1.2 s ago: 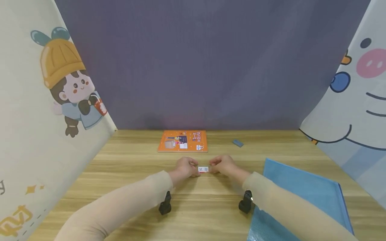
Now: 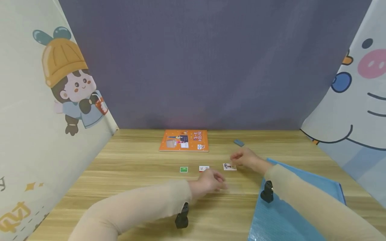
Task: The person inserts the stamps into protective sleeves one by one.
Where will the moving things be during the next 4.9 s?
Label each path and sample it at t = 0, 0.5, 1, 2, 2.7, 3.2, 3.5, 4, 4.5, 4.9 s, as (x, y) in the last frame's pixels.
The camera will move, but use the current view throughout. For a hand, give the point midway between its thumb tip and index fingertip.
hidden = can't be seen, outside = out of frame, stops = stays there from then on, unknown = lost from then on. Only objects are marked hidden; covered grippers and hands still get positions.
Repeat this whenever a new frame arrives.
large white illustrated stamp: (230, 167) (229, 166) (229, 166) (232, 157) (227, 138) (222, 130) (219, 128) (216, 125) (215, 126) (213, 129)
clear plastic sleeve: (234, 189) (234, 189) (234, 189) hidden (211, 139) (206, 134) (202, 133) (201, 130) stops
left hand: (229, 186) (233, 189) (232, 191) (229, 185) (211, 141) (207, 134) (205, 133) stops
right hand: (233, 161) (233, 165) (232, 168) (232, 159) (228, 139) (224, 132) (221, 129) (218, 127) (216, 128) (214, 131)

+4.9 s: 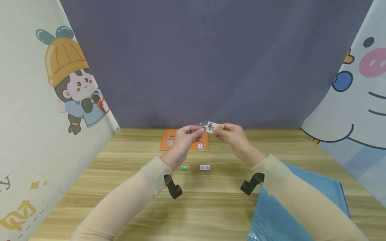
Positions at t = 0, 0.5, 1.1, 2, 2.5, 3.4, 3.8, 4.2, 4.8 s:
large white illustrated stamp: (213, 128) (212, 130) (212, 131) (211, 132) (210, 131) (209, 132) stops
clear plastic sleeve: (202, 127) (202, 129) (204, 131) (210, 132) (209, 131) (208, 132) stops
left hand: (205, 130) (206, 130) (207, 132) (209, 132) (211, 132) (211, 133) stops

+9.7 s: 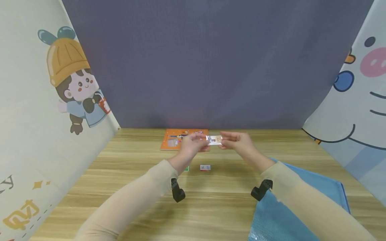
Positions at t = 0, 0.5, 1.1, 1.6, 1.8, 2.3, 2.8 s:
large white illustrated stamp: (214, 140) (218, 144) (223, 152) (226, 160) (229, 165) stops
clear plastic sleeve: (214, 140) (218, 144) (223, 152) (226, 160) (229, 165) stops
left hand: (210, 140) (215, 145) (220, 153) (223, 163) (225, 167) stops
right hand: (223, 138) (227, 143) (232, 150) (235, 159) (237, 162) (238, 166) (238, 167)

